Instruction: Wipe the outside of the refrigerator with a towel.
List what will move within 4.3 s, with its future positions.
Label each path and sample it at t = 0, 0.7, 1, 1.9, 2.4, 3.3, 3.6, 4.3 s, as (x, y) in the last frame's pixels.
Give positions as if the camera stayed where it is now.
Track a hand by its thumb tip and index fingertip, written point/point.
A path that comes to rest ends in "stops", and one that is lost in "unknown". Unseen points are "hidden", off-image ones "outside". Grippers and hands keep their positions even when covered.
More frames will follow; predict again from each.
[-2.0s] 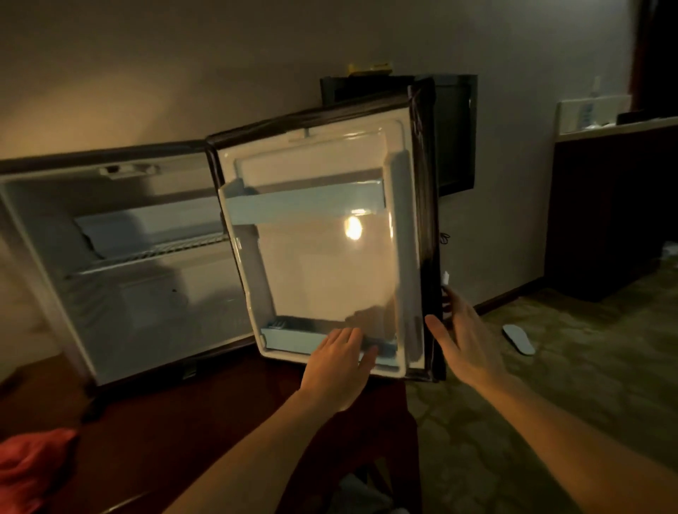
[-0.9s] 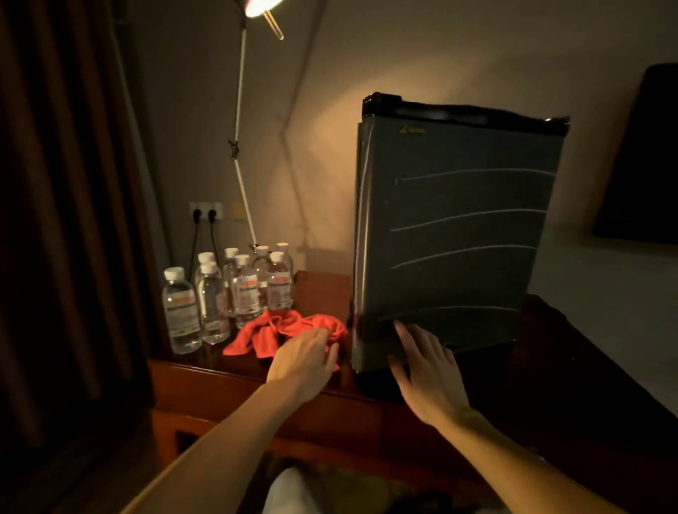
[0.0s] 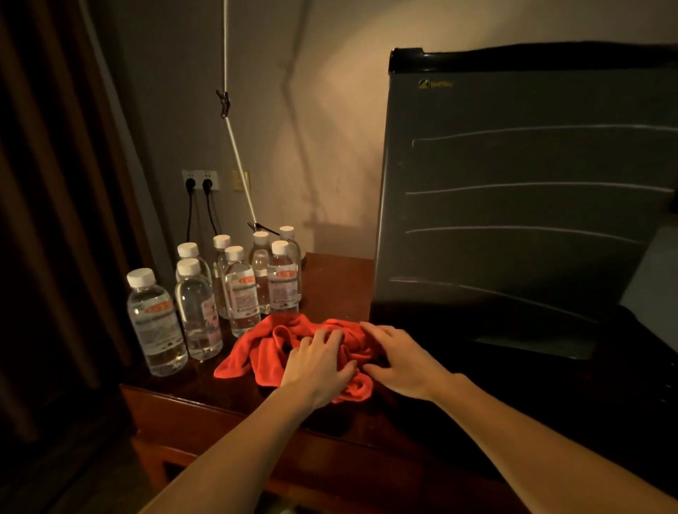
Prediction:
red towel: (302, 353) (361, 379) (377, 391) (426, 341) (421, 319) (415, 278) (406, 299) (439, 276)
left hand: (356, 361)/(342, 333) (351, 382)/(342, 351) (393, 360)/(394, 352) (390, 316)/(395, 300) (404, 280)/(403, 235) (390, 250)/(390, 211) (387, 253)/(387, 221) (428, 263)/(432, 223)
right hand: (364, 368)/(361, 321) (429, 349)/(435, 342) (418, 358)/(434, 326) (447, 314)/(439, 270) (419, 220)/(415, 205) (421, 179)/(409, 149) (428, 214)/(420, 204) (498, 178)/(492, 175)

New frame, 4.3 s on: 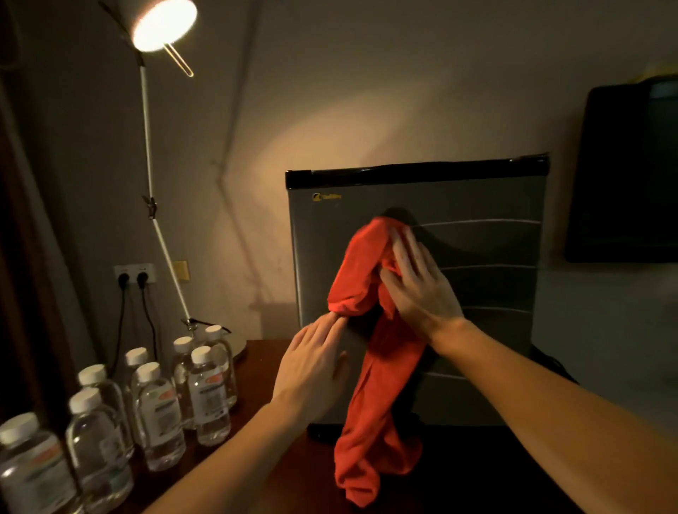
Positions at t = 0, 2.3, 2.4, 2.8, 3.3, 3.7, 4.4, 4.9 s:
red towel: (381, 350) hidden (428, 388) (390, 423) (472, 433) (494, 416) (393, 368) (437, 352)

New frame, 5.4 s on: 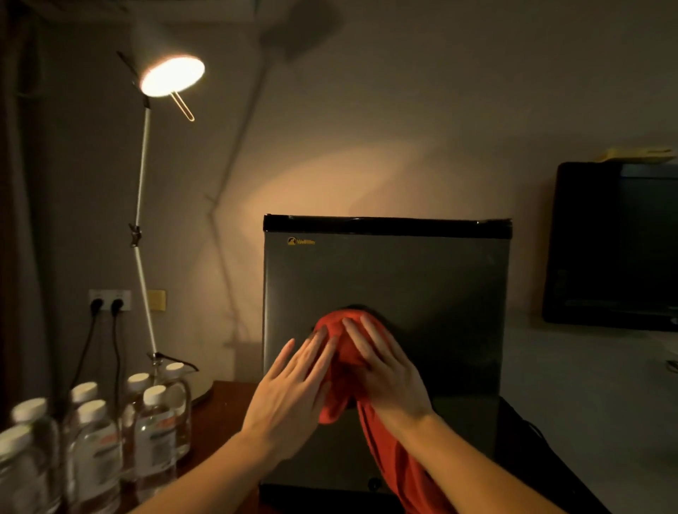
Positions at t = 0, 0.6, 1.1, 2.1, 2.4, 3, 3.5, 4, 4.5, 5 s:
red towel: (366, 392) (456, 343) (408, 287) (333, 261) (332, 265) (338, 259) (335, 233) (395, 244) (419, 257) (419, 248)
left hand: (328, 384)/(330, 337) (431, 312)/(434, 274) (378, 236)/(374, 201) (345, 227)/(341, 220) (343, 225)/(335, 222) (328, 226)/(320, 221) (345, 219)/(348, 211) (376, 222)/(369, 220) (411, 224)/(409, 222) (408, 225)/(414, 221)
right hand: (346, 370)/(340, 335) (455, 312)/(450, 273) (381, 251)/(373, 220) (350, 211)/(348, 211) (348, 218)/(341, 216) (330, 213)/(322, 204) (332, 204)/(345, 208) (408, 211)/(395, 215) (433, 229)/(433, 224) (436, 227)/(435, 219)

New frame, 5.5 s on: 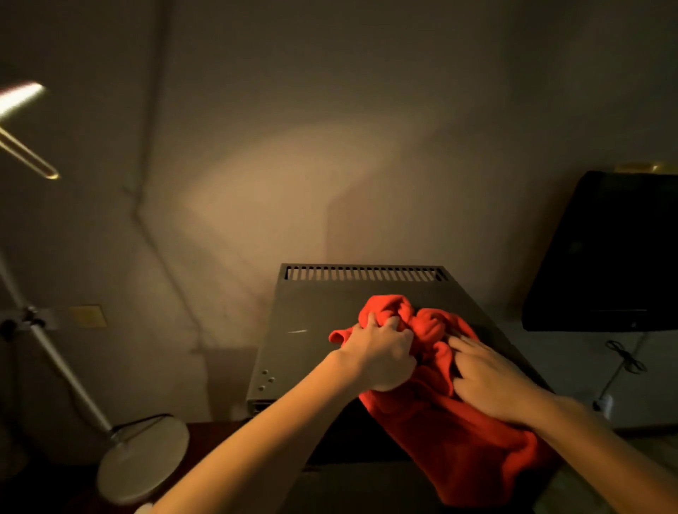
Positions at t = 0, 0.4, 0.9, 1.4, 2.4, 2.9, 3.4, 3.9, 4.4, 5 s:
red towel: (434, 387) (348, 375) (409, 402) (497, 388) (466, 367) (477, 369) (565, 399) (552, 384) (495, 396) (485, 400)
left hand: (407, 357)/(399, 343) (305, 336)/(301, 318) (386, 368)/(398, 334) (496, 345)/(478, 325) (462, 322)/(442, 312) (487, 326)/(449, 318) (565, 363)/(555, 368) (562, 395)/(544, 379) (520, 419)/(504, 399) (515, 424)/(495, 402)
right hand: (450, 372)/(423, 337) (331, 333)/(323, 306) (438, 379)/(425, 366) (530, 345)/(520, 351) (482, 315)/(470, 315) (489, 317)/(470, 316) (547, 350)/(525, 346) (548, 376)/(538, 349) (489, 378)/(474, 379) (472, 380)/(464, 379)

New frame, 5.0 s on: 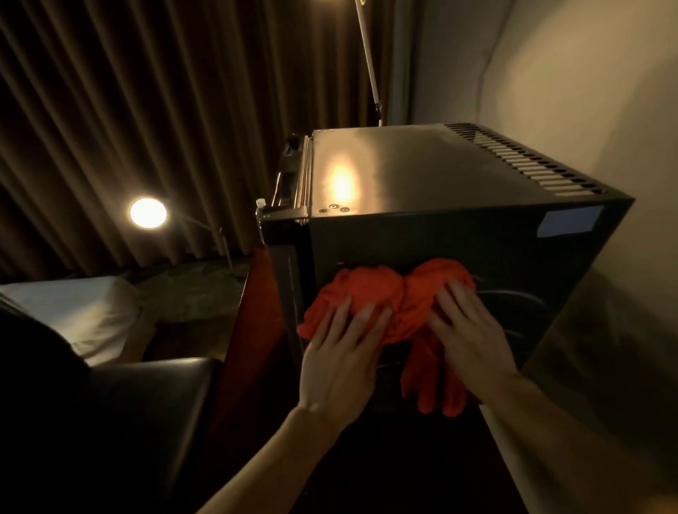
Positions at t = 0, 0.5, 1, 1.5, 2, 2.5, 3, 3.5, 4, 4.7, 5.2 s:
red towel: (397, 316) (413, 316) (493, 311) (439, 370) (396, 379) (440, 327) (358, 355) (288, 297) (304, 392) (309, 398) (347, 396)
left hand: (374, 347)/(384, 306) (403, 338)/(401, 296) (491, 344)/(496, 300) (429, 406)/(436, 372) (400, 408)/(395, 362) (429, 375)/(430, 334) (359, 390)/(356, 347) (284, 313)/(279, 272) (297, 420)/(305, 385) (294, 423)/(299, 386) (352, 441)/(360, 400)
right hand: (441, 327)/(427, 303) (443, 307)/(439, 292) (530, 310)/(524, 281) (475, 382)/(465, 366) (432, 388)/(417, 366) (464, 338)/(459, 310) (386, 358)/(379, 332) (285, 291)/(288, 255) (327, 422)/(304, 380) (340, 432)/(326, 394) (366, 417)/(366, 392)

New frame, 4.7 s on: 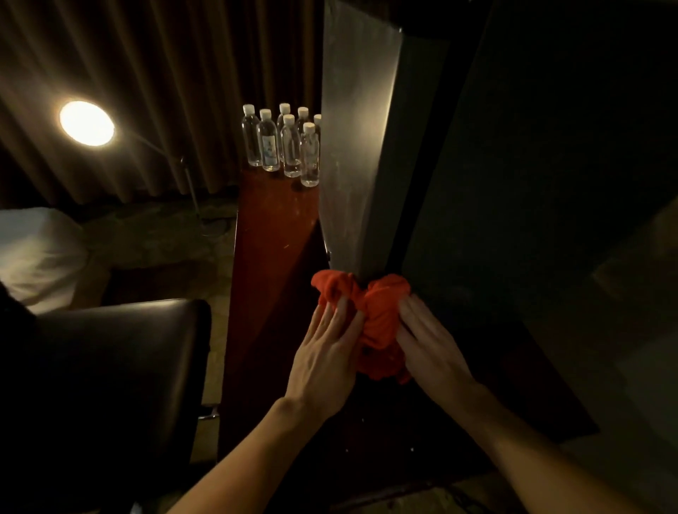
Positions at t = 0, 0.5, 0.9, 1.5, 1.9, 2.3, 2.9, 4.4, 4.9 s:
red towel: (369, 316) (409, 313) (480, 128) (462, 23) (470, 24) outside outside outside outside
left hand: (361, 343)/(362, 301) (423, 359)/(423, 317) (497, 194)/(502, 103) outside outside outside outside outside outside
right hand: (403, 353)/(386, 312) (433, 334)/(431, 308) (493, 159)/(540, 77) outside outside outside outside outside outside

